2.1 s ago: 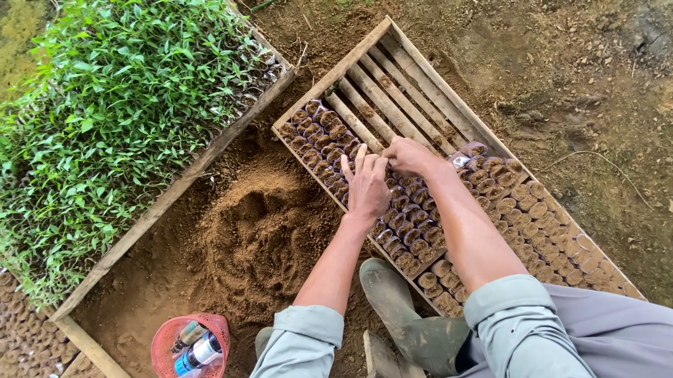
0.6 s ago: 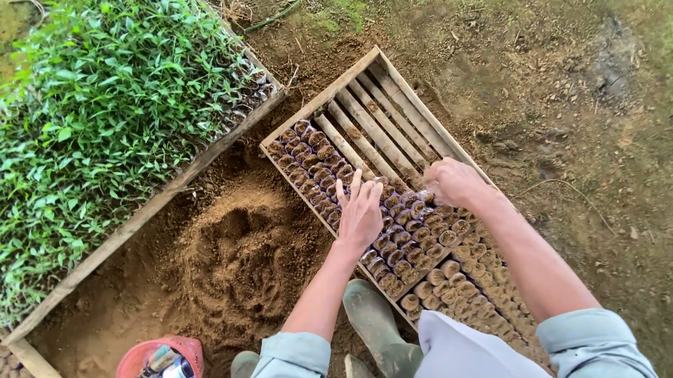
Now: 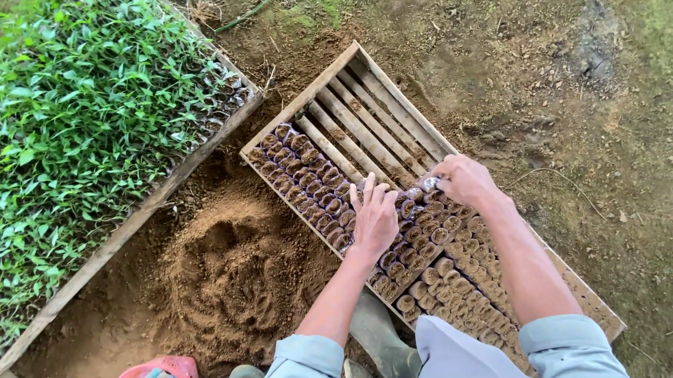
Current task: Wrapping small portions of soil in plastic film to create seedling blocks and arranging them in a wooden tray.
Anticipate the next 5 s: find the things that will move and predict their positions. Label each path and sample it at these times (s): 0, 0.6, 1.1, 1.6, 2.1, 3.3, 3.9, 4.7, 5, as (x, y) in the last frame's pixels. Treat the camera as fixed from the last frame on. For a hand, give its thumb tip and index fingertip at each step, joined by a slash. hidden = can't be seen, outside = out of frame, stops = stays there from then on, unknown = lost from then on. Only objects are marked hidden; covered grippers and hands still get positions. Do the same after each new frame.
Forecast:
plastic-wrapped soil block: (430, 184) (428, 179) (370, 168) (351, 170) hidden hidden hidden (361, 182) (361, 182)
plastic-wrapped soil block: (447, 169) (447, 169) (447, 169) (447, 169) (447, 169) (447, 169) (447, 169) (442, 173) (434, 165)
left hand: (388, 206)/(396, 197) (383, 198)/(388, 187) (342, 189)/(346, 174) (351, 193)/(356, 176) (345, 187)/(352, 184) (351, 184)/(354, 185) (353, 188)/(356, 185) (426, 201)/(438, 183) (418, 197)/(432, 176)
right hand: (439, 183)/(432, 178) (432, 175)/(431, 175) (376, 163)/(376, 163) (362, 173)/(358, 173) (362, 173)/(360, 172) (365, 171)/(358, 174) (379, 163)/(373, 161) (453, 170)/(447, 169) (446, 162)/(441, 160)

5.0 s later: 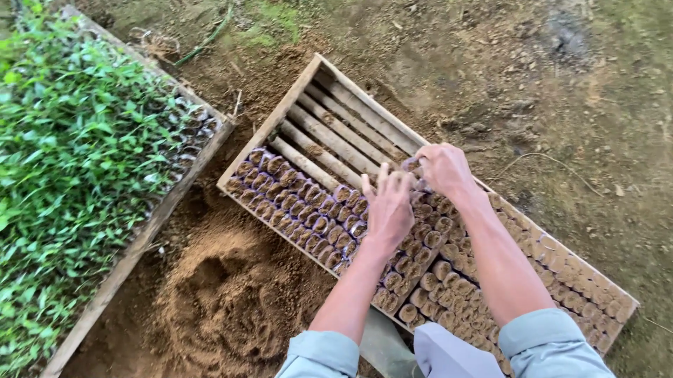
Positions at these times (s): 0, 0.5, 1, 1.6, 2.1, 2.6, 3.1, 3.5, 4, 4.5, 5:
plastic-wrapped soil block: (413, 165) (334, 177) (328, 179) (328, 183) hidden hidden hidden hidden hidden hidden hidden
left hand: (401, 201)/(411, 178) (319, 200)/(327, 177) (326, 201)/(330, 192) (320, 194)/(326, 193) (320, 196)/(325, 194) (314, 198)/(322, 194) (299, 251)/(303, 247) (252, 350)/(247, 345) outside outside outside
right hand: (424, 161)/(419, 160) (340, 170)/(340, 174) (336, 176)/(335, 177) (334, 177)/(333, 180) (336, 179)/(323, 184) (344, 176)/(324, 182) (351, 169)/(343, 166) (314, 249)/(311, 246) outside outside outside

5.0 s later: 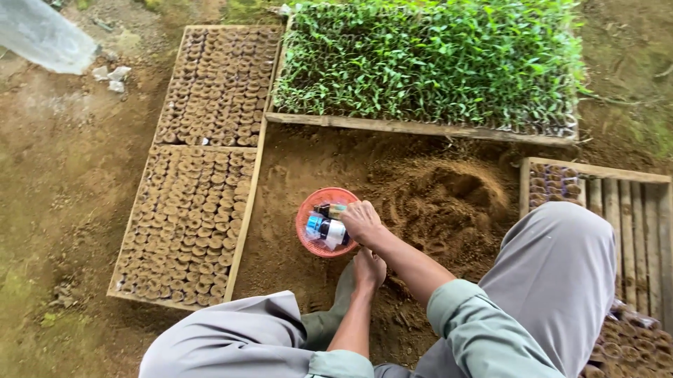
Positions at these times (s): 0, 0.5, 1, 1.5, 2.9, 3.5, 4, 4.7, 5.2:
small clear plastic film sleeve: hidden hidden (328, 219) (405, 219) (431, 233) (424, 232) stops
left hand: (372, 255)/(377, 254) (362, 251)/(372, 257) (372, 247)/(374, 247) (382, 220)/(396, 227) (437, 243)/(428, 235) (421, 236)/(417, 234) (420, 237)/(418, 239) (416, 237)/(417, 237) (417, 232)/(416, 233)
right hand: (351, 220)/(351, 223) (332, 224)/(329, 223) (325, 222)/(323, 221) (405, 229)/(404, 226) (438, 237)/(437, 236) (429, 238)/(427, 236) (423, 243)/(420, 239) (456, 224)/(458, 212) (439, 234)/(442, 228)

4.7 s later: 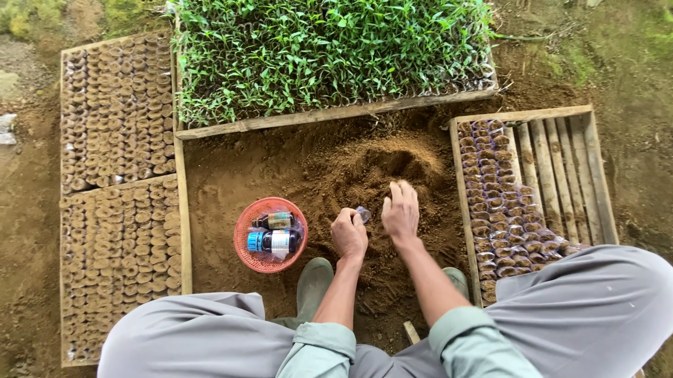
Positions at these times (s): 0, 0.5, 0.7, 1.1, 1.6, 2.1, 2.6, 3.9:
left hand: (357, 217)/(358, 217) (357, 213)/(357, 214) (361, 210)/(361, 213) (367, 209)/(368, 212) (365, 211)/(367, 212) (362, 214)/(365, 216) (365, 216)/(369, 216) (356, 209)/(357, 203)
right hand: (391, 196)/(391, 184) (382, 209)/(383, 202) (377, 207)/(374, 202) (376, 213)/(368, 204) (375, 204)/(371, 196) (387, 226)/(387, 223) (368, 212)/(373, 207) (372, 211)/(373, 202)

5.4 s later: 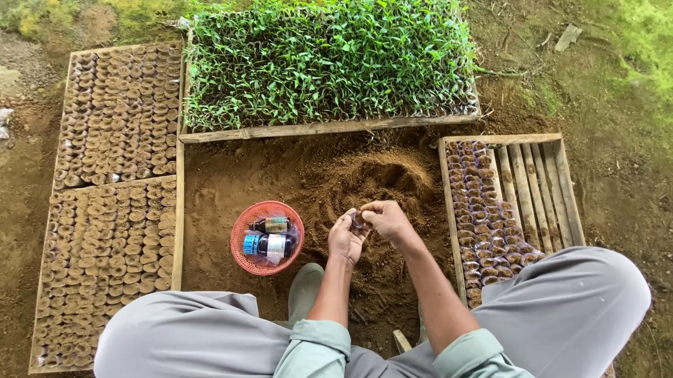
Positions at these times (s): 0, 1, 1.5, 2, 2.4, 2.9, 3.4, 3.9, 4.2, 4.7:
left hand: (345, 215)/(351, 209) (340, 212)/(348, 209) (338, 212)/(346, 209) (344, 213)/(349, 210) (344, 213)/(350, 210) (344, 212)/(351, 210) (350, 214)/(357, 214) (343, 207)/(352, 203) (341, 207)/(351, 204) (329, 209)/(344, 203)
right hand: (365, 216)/(362, 211) (365, 257)/(363, 255) (366, 211)/(365, 207) (360, 217)/(358, 205) (357, 231)/(354, 224) (360, 232)/(359, 226) (358, 232)/(362, 228) (368, 227)/(355, 220) (371, 223)/(350, 211) (369, 222)/(389, 220)

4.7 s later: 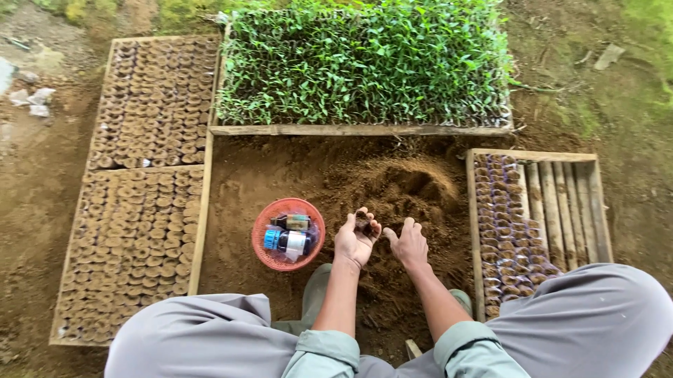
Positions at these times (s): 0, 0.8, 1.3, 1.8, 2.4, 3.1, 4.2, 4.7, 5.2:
small clear plastic film sleeve: (363, 224) (368, 219) (373, 222) (375, 222) (378, 221) (379, 222) (378, 225) (381, 221) (385, 220)
left hand: (347, 212)/(363, 208) (353, 210)/(363, 206) (359, 209)/(368, 206) (364, 209)/(372, 207) (365, 210)/(371, 207) (366, 212)/(373, 207) (370, 211)/(376, 209) (370, 212)/(374, 206) (377, 212)/(380, 208)
right hand: (386, 229)/(406, 229) (389, 220)/(387, 219) (380, 213)/(377, 210) (378, 218)/(383, 208) (390, 217)/(394, 213) (388, 227)/(390, 223) (386, 225)/(386, 227) stops

